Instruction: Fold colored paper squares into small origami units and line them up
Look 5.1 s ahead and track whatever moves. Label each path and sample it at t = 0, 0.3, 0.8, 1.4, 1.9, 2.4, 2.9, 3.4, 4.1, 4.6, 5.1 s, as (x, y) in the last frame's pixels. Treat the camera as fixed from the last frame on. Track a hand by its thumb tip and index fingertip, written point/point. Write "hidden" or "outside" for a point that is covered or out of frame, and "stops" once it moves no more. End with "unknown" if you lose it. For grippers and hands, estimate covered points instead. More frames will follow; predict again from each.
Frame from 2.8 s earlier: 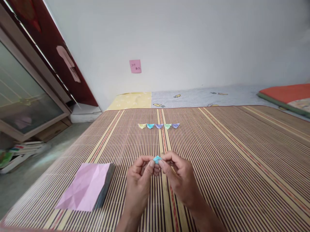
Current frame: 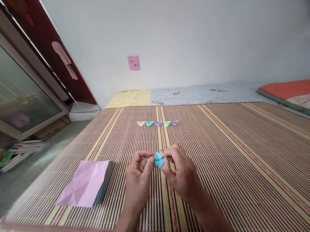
turquoise origami unit: (159, 160) (158, 159) (154, 158) (155, 159) (154, 159) (156, 165) (154, 162) (155, 162) (153, 162) (156, 157) (189, 123)
left hand: (155, 157)/(153, 156) (154, 158)/(151, 152) (150, 158)/(150, 154) (149, 152)/(154, 151) (151, 154)/(159, 148) (156, 158)/(159, 152) (152, 156)/(157, 147) (150, 154)/(157, 153) (145, 151)/(156, 149) (145, 152)/(152, 148) (145, 158)/(149, 155)
right hand: (166, 157)/(163, 162) (168, 155)/(166, 158) (163, 157)/(157, 158) (159, 157)/(156, 161) (158, 159)/(155, 157) (160, 163)/(155, 162) (162, 161)/(156, 160) (158, 162)/(154, 162) (167, 159)/(160, 160) (167, 156)/(163, 161) (190, 124)/(191, 121)

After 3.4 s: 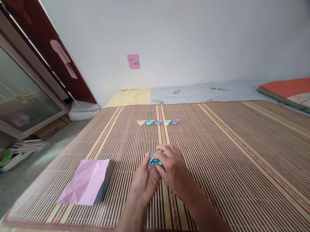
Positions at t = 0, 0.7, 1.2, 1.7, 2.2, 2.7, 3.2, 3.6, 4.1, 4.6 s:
turquoise origami unit: (155, 161) (154, 161) (156, 156) (189, 121) (183, 122) (182, 122) (181, 122) (181, 122) hidden hidden
left hand: (150, 153)/(157, 151) (145, 149)/(157, 148) (145, 151)/(153, 147) (146, 157)/(150, 154) (147, 158)/(151, 155) stops
right hand: (158, 160)/(154, 161) (167, 158)/(160, 158) (167, 155)/(164, 159) (190, 123)/(191, 120) (185, 122)/(185, 119) (181, 120)/(181, 117) unknown

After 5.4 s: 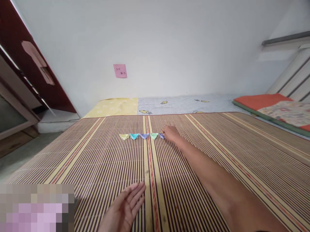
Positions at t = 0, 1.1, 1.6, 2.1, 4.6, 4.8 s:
left hand: (128, 188)/(137, 183) (129, 189)/(136, 182) (130, 188)/(136, 181) (129, 188)/(136, 181) (122, 194)/(121, 201) (124, 194)/(122, 200)
right hand: (161, 134)/(161, 131) (170, 132)/(170, 129) (170, 133)/(171, 129) unknown

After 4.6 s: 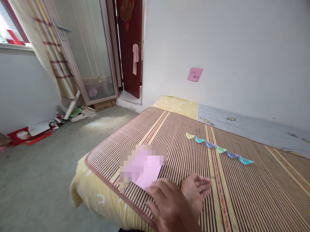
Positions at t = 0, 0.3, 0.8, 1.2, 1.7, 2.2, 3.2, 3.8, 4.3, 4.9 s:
pink paper square: (144, 168) (144, 168) (145, 166) (193, 169) (224, 171) (237, 182) (228, 180) (229, 175) (249, 176) (231, 176)
right hand: (151, 199)/(144, 196) (151, 195)/(149, 195) (151, 179)/(153, 186) (214, 168)/(216, 179) (255, 180)/(249, 186) (265, 186)/(260, 193) (259, 188)/(252, 195) (247, 193)/(252, 203) (261, 191)/(259, 199) (250, 195)/(238, 184)

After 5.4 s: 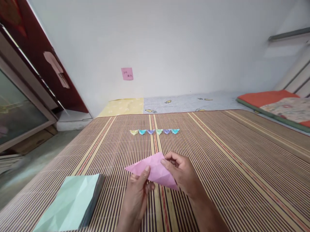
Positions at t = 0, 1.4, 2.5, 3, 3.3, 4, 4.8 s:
pink paper square: (155, 170) (157, 171) (157, 171) (158, 173) (157, 167) (150, 168) (148, 159)
left hand: (153, 167)/(150, 165) (160, 171)/(159, 180) (152, 170)/(152, 182) (156, 173)/(157, 188) (146, 165)/(145, 155) (136, 163)/(138, 156) (151, 176)/(148, 159)
right hand: (161, 160)/(163, 166) (162, 158)/(164, 164) (165, 159)/(164, 166) (165, 161)/(164, 165) (160, 162)/(162, 164) (169, 156)/(174, 168) (164, 160)/(166, 169)

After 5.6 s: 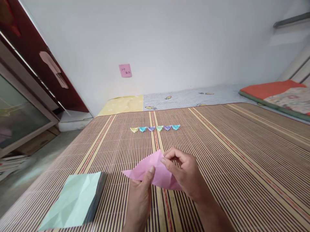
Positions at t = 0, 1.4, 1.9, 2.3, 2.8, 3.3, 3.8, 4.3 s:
pink paper square: (154, 171) (164, 166) (144, 165) (129, 162) (156, 162) (152, 163) (154, 168) (158, 165)
left hand: (154, 165)/(153, 155) (126, 160)/(137, 156) (148, 165)/(146, 162) (132, 159)/(131, 165) (155, 166)/(157, 174) (151, 165)/(152, 167) (138, 160)/(148, 154) (151, 164)/(148, 174)
right hand: (163, 158)/(166, 166) (171, 152)/(173, 160) (149, 172)/(151, 173) (160, 169)/(165, 176) (168, 153)/(164, 154) (160, 164)/(158, 166) (163, 162)/(166, 169) (162, 162)/(162, 163)

